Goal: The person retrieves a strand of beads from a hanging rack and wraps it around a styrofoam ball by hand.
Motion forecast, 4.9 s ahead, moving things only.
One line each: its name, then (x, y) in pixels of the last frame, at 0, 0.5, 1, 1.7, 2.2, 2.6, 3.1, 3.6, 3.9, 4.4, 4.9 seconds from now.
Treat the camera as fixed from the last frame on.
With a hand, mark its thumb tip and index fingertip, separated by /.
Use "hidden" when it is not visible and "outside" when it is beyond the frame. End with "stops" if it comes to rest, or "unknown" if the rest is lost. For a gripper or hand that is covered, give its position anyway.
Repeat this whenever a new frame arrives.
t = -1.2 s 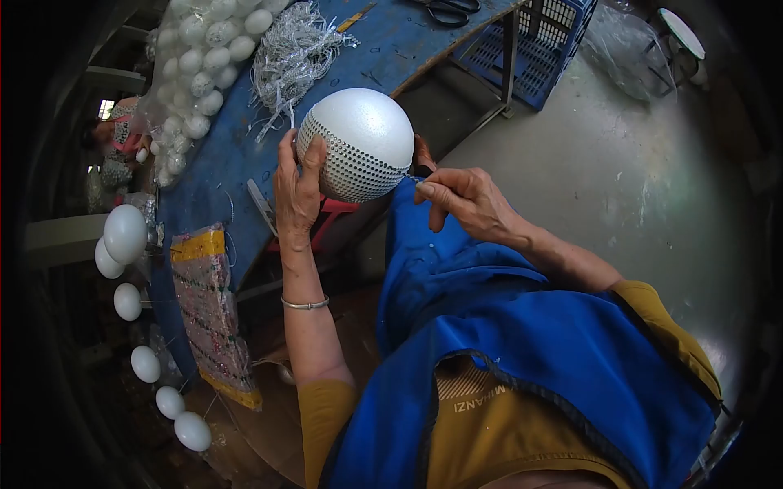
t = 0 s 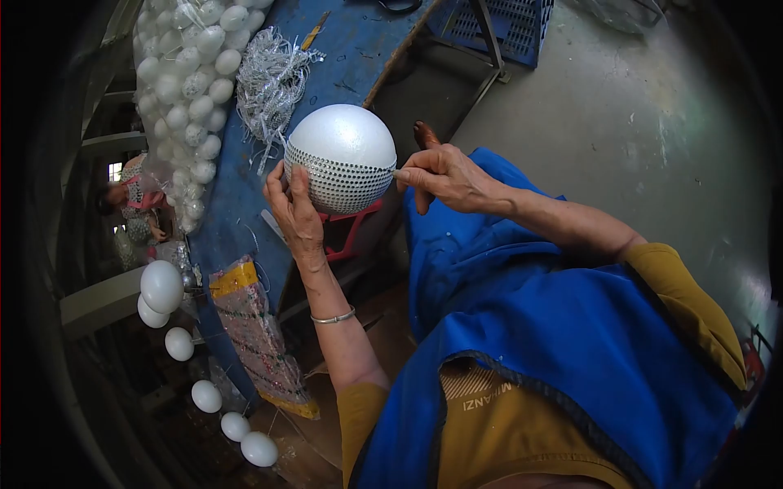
right hand: (396, 173)/(403, 192) (387, 167)/(398, 180) (391, 173)/(405, 189) (384, 167)/(397, 179) (399, 171)/(399, 184) (397, 168)/(400, 180) (391, 164)/(400, 173) (397, 163)/(396, 172) (394, 163)/(394, 172) (391, 161)/(396, 167) (387, 160)/(396, 169)

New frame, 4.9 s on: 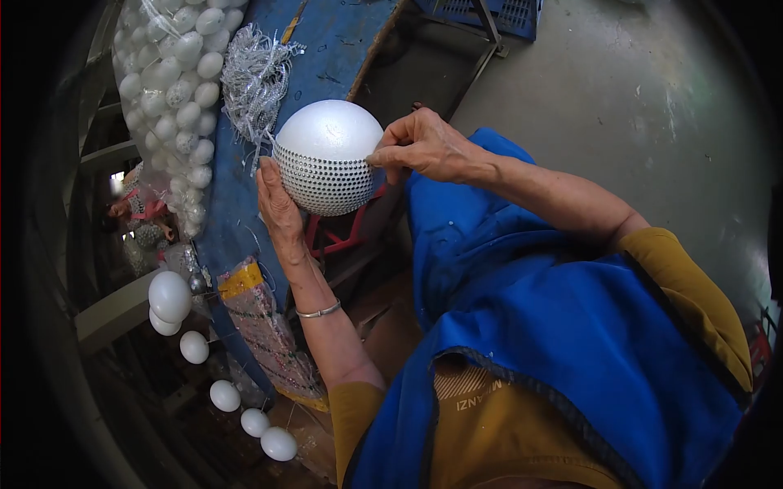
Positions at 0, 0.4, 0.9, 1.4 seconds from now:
white styrofoam ball with rows of beads: (328, 158) (330, 156) (323, 161) (314, 165)
silver bead strand: (332, 163) (330, 162) (322, 169) (280, 156)
left hand: (259, 160)/(282, 157) (253, 159)/(287, 145) (229, 180)/(279, 160) (244, 176)/(277, 145)
right hand: (371, 158)/(383, 167) (366, 162)/(382, 170) (397, 177)/(358, 167) (341, 232)/(291, 192)

